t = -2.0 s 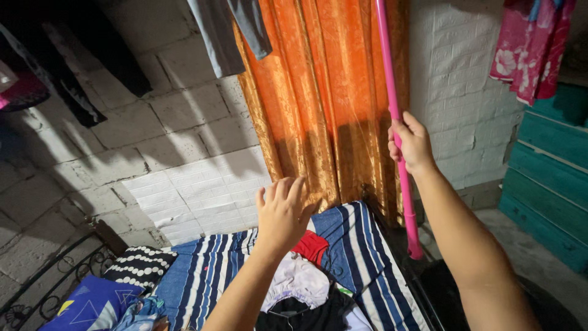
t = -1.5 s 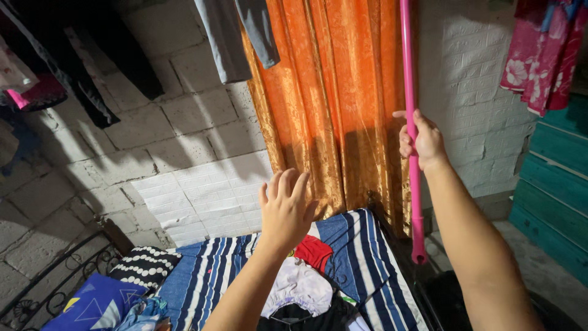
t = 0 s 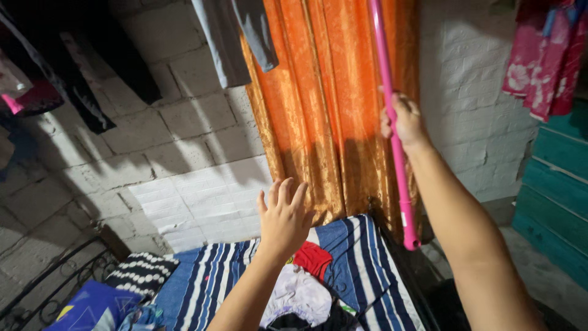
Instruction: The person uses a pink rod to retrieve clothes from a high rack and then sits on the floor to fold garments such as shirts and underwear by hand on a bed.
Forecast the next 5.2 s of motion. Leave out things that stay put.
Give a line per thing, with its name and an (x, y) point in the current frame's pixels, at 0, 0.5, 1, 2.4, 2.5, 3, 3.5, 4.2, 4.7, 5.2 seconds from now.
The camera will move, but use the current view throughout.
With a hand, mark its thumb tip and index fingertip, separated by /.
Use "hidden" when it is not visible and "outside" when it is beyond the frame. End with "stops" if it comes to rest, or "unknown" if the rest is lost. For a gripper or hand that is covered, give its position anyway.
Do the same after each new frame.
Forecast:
pink clothes rod: (390, 106) (370, 89) (320, 82) (364, 94) (359, 94) (346, 95) (346, 89) (404, 77) (386, 61) (388, 110)
left hand: (312, 212)/(304, 183) (326, 194)/(317, 160) (308, 199)/(298, 165) (300, 214)/(287, 183) (298, 214)/(285, 183) (294, 216)/(282, 187) (299, 216)/(286, 188) (308, 214)/(296, 184) (307, 214)/(295, 183) (298, 211)/(287, 185)
right hand: (394, 95)/(378, 92) (371, 86)/(366, 81) (318, 80)/(315, 74) (359, 101)/(363, 89) (354, 103)/(359, 90) (339, 101)/(347, 87) (340, 89)/(348, 72) (396, 79)/(398, 67) (379, 59)/(382, 46) (381, 140)/(389, 122)

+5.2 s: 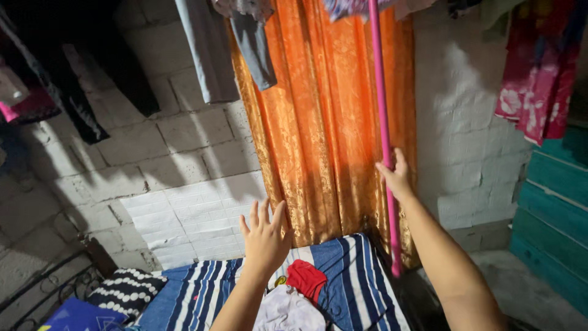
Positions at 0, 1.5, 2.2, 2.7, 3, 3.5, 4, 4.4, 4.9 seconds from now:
pink clothes rod: (384, 129) outside (521, 328) (484, 325) outside (396, 322) outside outside outside
purple tie-dye garment: (349, 9) outside outside outside (243, 326) outside stops
maroon and purple patterned garment: hidden outside outside (254, 283) (286, 324) (302, 307) stops
black clothes hanger: hidden (257, 264) (291, 278) (225, 240) outside outside stops
left hand: (291, 229)/(281, 201) (239, 289)/(232, 280) (262, 295)/(262, 278) (200, 255)/(206, 240) outside outside outside outside outside
right hand: (376, 158)/(385, 140) outside outside outside outside (372, 324)/(375, 308) outside outside outside

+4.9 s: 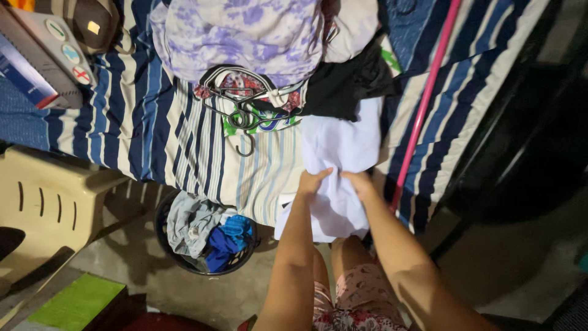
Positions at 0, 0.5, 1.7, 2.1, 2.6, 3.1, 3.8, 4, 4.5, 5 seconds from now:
folded pale lavender clothes stack: (335, 175) (349, 195) outside outside outside outside outside stops
left hand: (330, 169)/(320, 160) (328, 211)/(320, 182) outside outside outside outside outside outside outside outside
right hand: (339, 171)/(345, 160) (360, 207)/(361, 181) outside outside outside outside outside outside outside outside

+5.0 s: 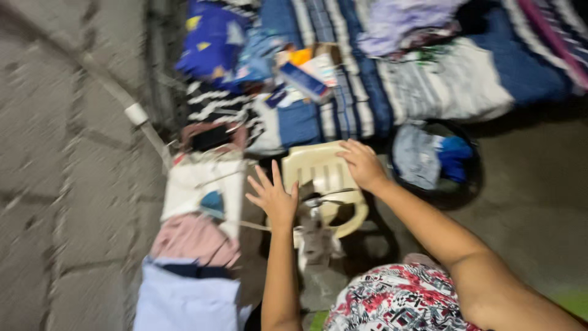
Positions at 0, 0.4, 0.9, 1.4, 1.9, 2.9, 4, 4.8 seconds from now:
purple tie-dye garment: (406, 22) (406, 22) (406, 22) (406, 22) (406, 22) (407, 14) (532, 18) (536, 60)
black clothes hanger: (418, 40) (418, 40) (418, 40) (418, 40) (418, 40) (431, 33) outside outside
left hand: (297, 184)/(273, 162) (428, 151)/(414, 120) (452, 132)/(436, 104) (426, 87)/(408, 64) (434, 70)/(417, 56) (446, 67)/(426, 58) outside (548, 17)/(546, 16)
right hand: (348, 162)/(338, 155) (505, 146)/(498, 136) (523, 127)/(517, 116) (480, 71)/(473, 60) (454, 49)/(446, 43) (435, 49)/(428, 44) outside/(538, 0) (565, 20)/(552, 20)

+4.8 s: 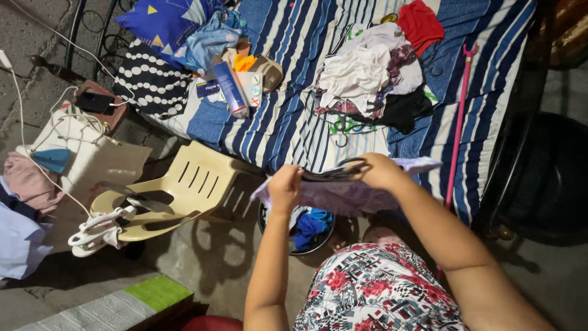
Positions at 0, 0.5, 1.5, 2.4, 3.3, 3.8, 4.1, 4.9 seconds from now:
purple tie-dye garment: (342, 193) (351, 192) (285, 226) (292, 219) stops
white printed shirt: (355, 75) (355, 75) (355, 75) (355, 75) (355, 75) (355, 61) (336, 36) (306, 134)
black clothes hanger: (338, 173) (398, 160) (372, 141) (392, 168) (380, 162) stops
black clothes hanger: (342, 124) (342, 124) (342, 124) (342, 124) (338, 118) (349, 102) (332, 80) (307, 102)
left hand: (302, 170)/(299, 169) (284, 175)/(281, 176) (256, 212)/(257, 209) (327, 178)/(321, 160) (339, 158)/(330, 146) (337, 138)/(322, 121) (306, 110)/(290, 101) (270, 128)/(268, 124)
right hand: (354, 176)/(351, 170) (402, 151)/(397, 143) (383, 134)/(382, 129) (405, 165)/(407, 164) (357, 128)/(353, 126) (360, 119)/(356, 118) (348, 100)/(346, 96) (329, 119)/(322, 115)

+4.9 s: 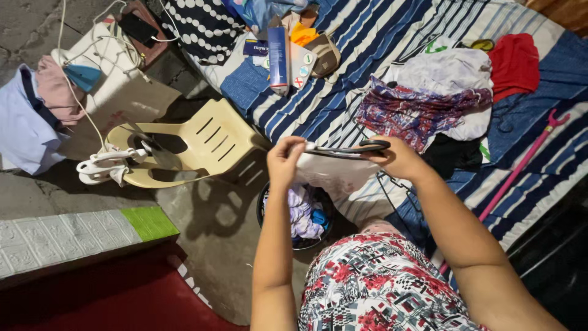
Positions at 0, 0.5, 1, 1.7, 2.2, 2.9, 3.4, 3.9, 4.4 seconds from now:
white printed shirt: (333, 170) (336, 181) (343, 162) (324, 197) (281, 195) (303, 201) (313, 172) (298, 184) (275, 208)
black clothes hanger: (347, 149) (400, 121) (387, 111) (319, 151) (420, 172) (407, 212) stops
left hand: (300, 143)/(299, 137) (283, 155)/(281, 143) (335, 172)/(336, 165) (322, 170)/(324, 164) (265, 179)/(272, 177) (296, 184)/(300, 179) (235, 151)/(235, 141) (251, 210)/(225, 163) (243, 230)/(235, 200)
right hand: (364, 158)/(359, 149) (412, 119)/(406, 113) (394, 103)/(391, 105) (352, 137)/(345, 126) (411, 181)/(413, 180) (312, 196)/(306, 172) (386, 130)/(378, 122) (374, 161)/(355, 152) (319, 187)/(310, 179)

